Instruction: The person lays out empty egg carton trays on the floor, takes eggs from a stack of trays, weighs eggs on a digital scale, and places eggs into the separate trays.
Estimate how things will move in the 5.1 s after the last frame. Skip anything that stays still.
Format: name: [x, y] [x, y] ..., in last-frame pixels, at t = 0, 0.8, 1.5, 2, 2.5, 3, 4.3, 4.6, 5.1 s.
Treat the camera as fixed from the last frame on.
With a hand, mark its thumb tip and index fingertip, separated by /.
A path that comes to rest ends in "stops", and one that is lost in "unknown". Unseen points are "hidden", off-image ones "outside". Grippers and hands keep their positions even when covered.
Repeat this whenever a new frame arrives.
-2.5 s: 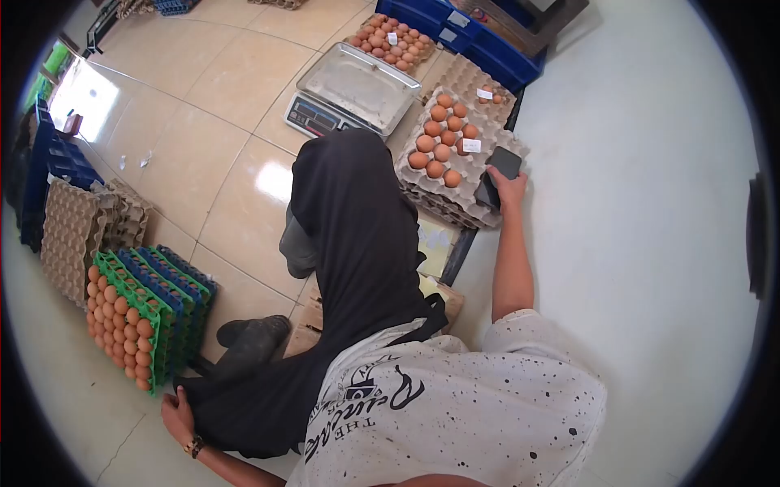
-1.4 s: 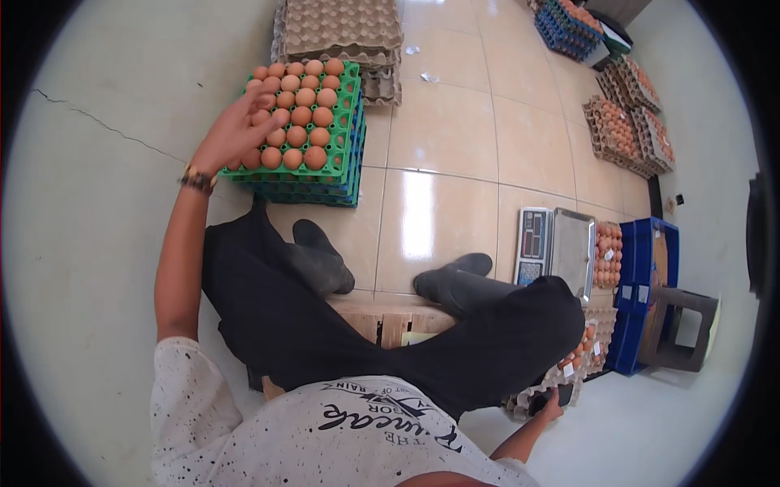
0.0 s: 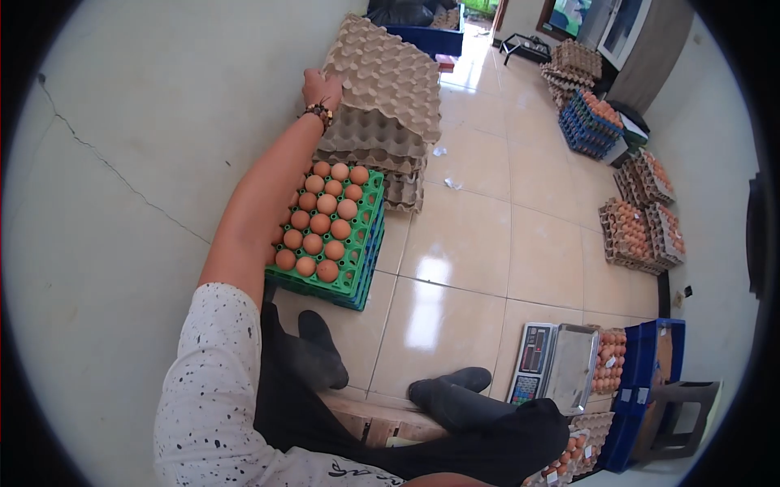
brown cardboard egg tray: [385, 75] [510, 260] [431, 310] stops
grey cardboard egg tray: hidden [373, 125] [373, 125] [373, 125] [372, 114] [413, 105] [472, 226] stops
brown cardboard egg tray: hidden hidden hidden hidden hidden [373, 125] [373, 125] [357, 115] [422, 102]
left hand: [332, 76]/[318, 74] [431, 324]/[419, 296] [390, 346]/[364, 324] [302, 219]/[298, 203] [326, 202]/[319, 178] [329, 206]/[327, 181] [344, 219]/[344, 187] [345, 218]/[345, 185] [336, 219]/[339, 188]
right hand: [547, 480]/outside [562, 307]/[565, 294] [463, 332]/[491, 324] [385, 222]/[398, 209] [416, 129]/[431, 134] [476, 112]/[469, 114] [447, 204]/[463, 197] [398, 134]/[418, 142] [469, 131]/[468, 132]

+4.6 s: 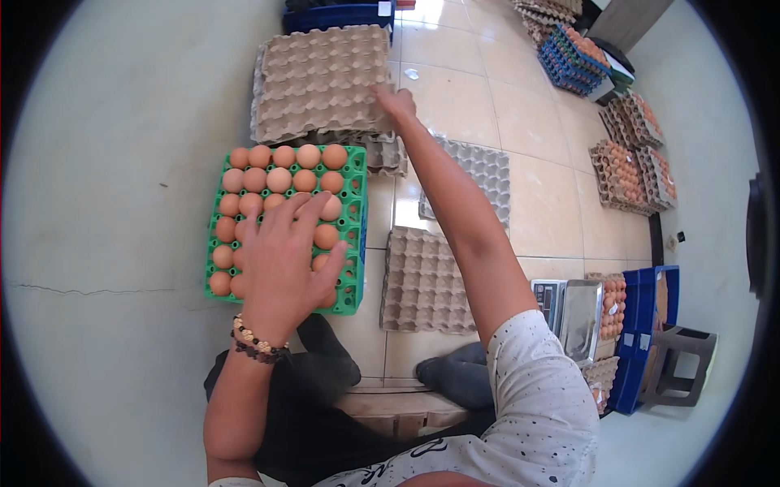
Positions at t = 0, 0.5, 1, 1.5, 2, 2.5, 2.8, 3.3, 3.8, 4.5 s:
grey cardboard egg tray: [473, 183] [473, 183] [473, 183] [473, 183] [473, 183] [458, 185] stops
brown cardboard egg tray: [324, 83] [435, 57] [562, 232] [547, 225] [542, 224] stops
brown egg: [325, 296] [325, 296] [325, 296] [325, 296] [325, 296] [325, 296] [325, 296] [325, 296] [325, 296] [367, 287]
left hand: [335, 245]/[326, 198] [323, 245]/[317, 202] [343, 244]/[333, 199] [353, 240]/[342, 198] [360, 247]/[343, 201] [360, 246]/[344, 203] [366, 250]/[352, 205] [364, 252]/[356, 208] [270, 254]/[282, 231] [285, 305]/[285, 291]
right hand: [372, 90]/[397, 96] [473, 85]/[469, 84] [547, 250]/[544, 261] [529, 242]/[525, 259] [506, 248]/[521, 251] [440, 213]/[455, 198] [439, 213]/[457, 197] [504, 231]/[524, 224] [410, 272]/[414, 246] [368, 295]/[355, 279]

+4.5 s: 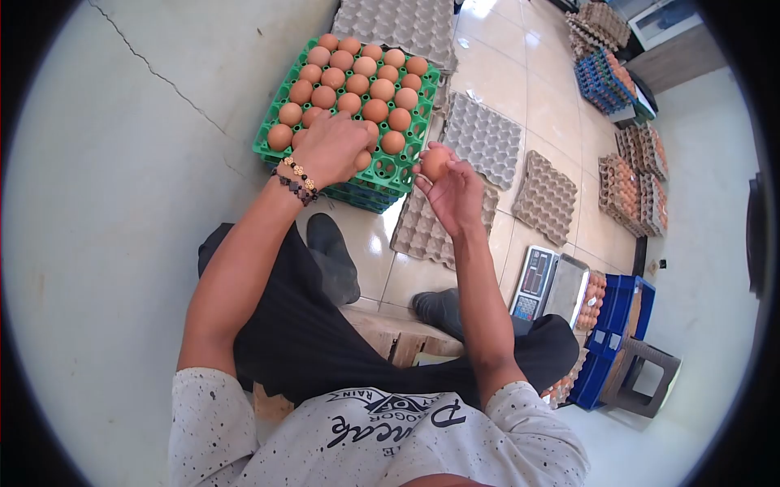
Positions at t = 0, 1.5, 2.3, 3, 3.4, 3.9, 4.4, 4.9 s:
brown egg: [436, 163] hidden [565, 214] [527, 219] [525, 207] [532, 197] [483, 159] [474, 157]
brown egg: [361, 159] [563, 291] [560, 303] stops
left hand: [350, 166]/[358, 150] [391, 126]/[388, 101] [458, 179]/[446, 157] [463, 283]/[470, 266] [459, 277]/[466, 261] stops
right hand: [446, 160]/[433, 150] [562, 289]/[561, 295] [580, 216]/[574, 201] [534, 212]/[533, 214] [524, 208]/[532, 204] [542, 198]/[539, 192] [486, 160]/[494, 153] [479, 161]/[481, 152]

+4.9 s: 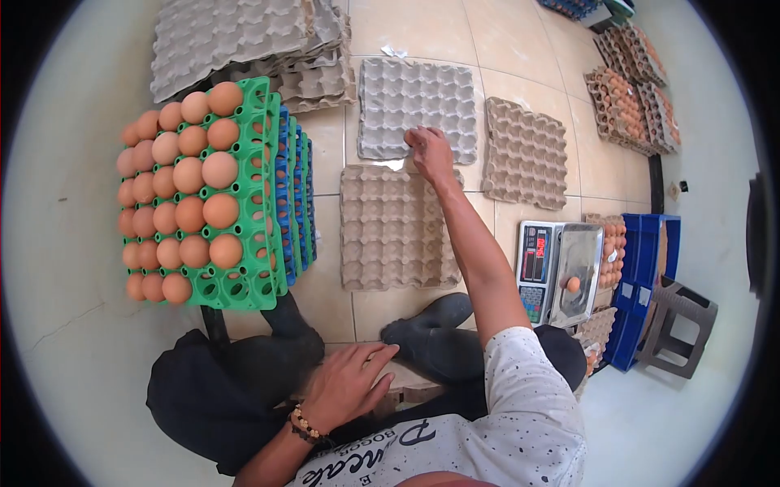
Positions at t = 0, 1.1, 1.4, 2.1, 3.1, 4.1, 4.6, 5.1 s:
brown egg: [573, 284] [573, 284] [573, 284] [512, 228] [353, 189] stops
brown egg: [175, 289] [175, 289] [175, 289] hidden [133, 281] [235, 342] [464, 276] [535, 260]
brown egg: [155, 287] hidden hidden hidden hidden [137, 370] [431, 289] [576, 254]
left hand: [388, 378]/[394, 351] [379, 380]/[383, 358] [364, 379]/[368, 355] [222, 343]/[226, 308] [137, 315]/[113, 278] [106, 319]/[154, 294] [392, 310]/[399, 243] [218, 414]/[198, 375]
right hand: [416, 146]/[415, 133] [534, 285]/[522, 278] [562, 247]/[560, 249] [509, 227]/[518, 218] [295, 253]/[294, 233] [246, 381]/[190, 323] [448, 290]/[430, 272] [580, 250]/[582, 262]

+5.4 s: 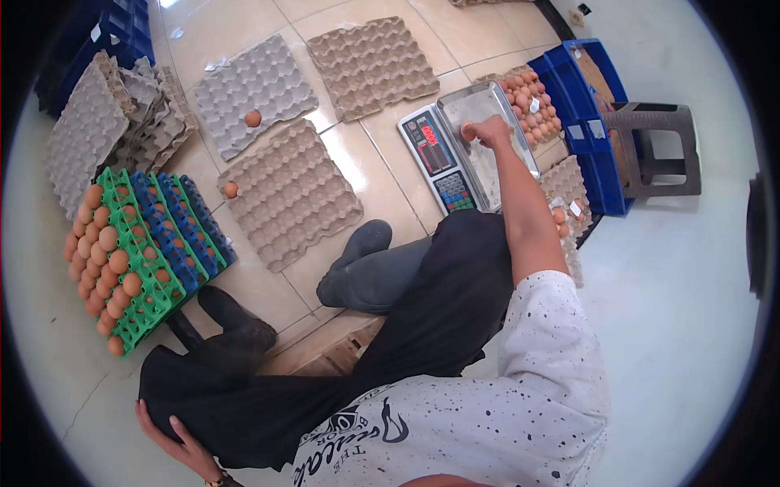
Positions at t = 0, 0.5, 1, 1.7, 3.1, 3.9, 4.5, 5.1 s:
brown egg: [353, 120] [413, 87] [249, 295] [223, 303] [268, 192] [266, 110] stops
brown egg: [469, 131] [466, 133] [458, 135] [473, 109] [238, 129] stops
brown egg: [116, 346] [116, 346] [116, 346] [116, 346] [116, 346] [116, 346] [115, 346] [78, 359]
left hand: [167, 418]/[141, 402] [192, 338]/[172, 297] [260, 289]/[259, 265] [211, 294]/[216, 284] [203, 275]/[219, 256] [129, 369]/[120, 350] [116, 352]/[108, 356] [62, 370]/[66, 354]
right hand: [465, 126]/[481, 133] [412, 74]/[395, 62] [276, 256]/[265, 213] [455, 102]/[461, 101] [235, 210]/[234, 190] [237, 139]/[229, 123] [137, 304]/[121, 285] [121, 317]/[109, 292]

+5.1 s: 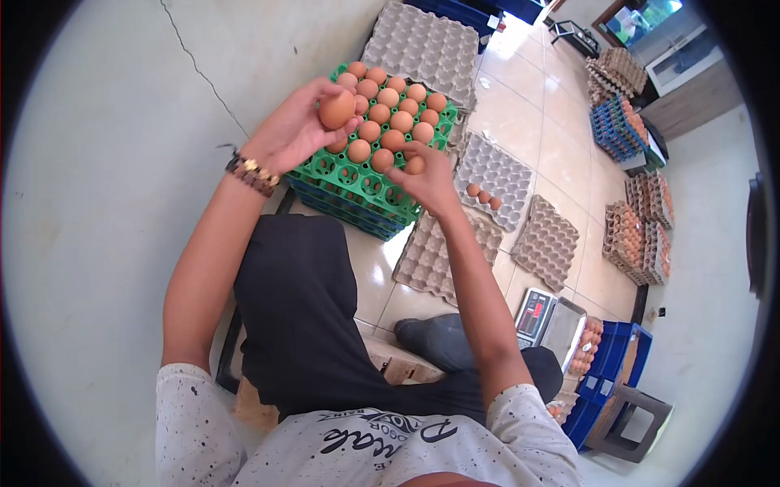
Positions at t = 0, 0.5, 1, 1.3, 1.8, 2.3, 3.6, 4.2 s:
brown egg: [338, 110] [409, 161] [464, 204] [483, 222] [497, 242] [456, 257] [439, 273] [435, 281]
brown egg: [414, 166] [443, 178] [506, 233] [525, 253] [554, 275] [525, 285] [567, 333] [587, 325]
brown egg: [383, 159] [363, 149] [361, 150] [360, 129] [457, 219] [447, 233] [448, 252] [441, 259]
light brown egg: [358, 151] [351, 139] [368, 141] [380, 142] [476, 190] [463, 206] [454, 229] [450, 241]
left hand: [335, 81]/[353, 91] [364, 146]/[363, 132] [363, 145]/[354, 133] [395, 145]/[379, 139] [476, 187]/[485, 193] [462, 206]/[471, 211] [461, 227]/[472, 235] [458, 236]/[464, 241]
right hand: [391, 170]/[400, 149] [417, 166]/[415, 159] [466, 222]/[479, 198] [489, 237]/[494, 213] [501, 259]/[512, 236] [463, 278]/[484, 253] [563, 328]/[570, 333] [503, 331]/[504, 326]

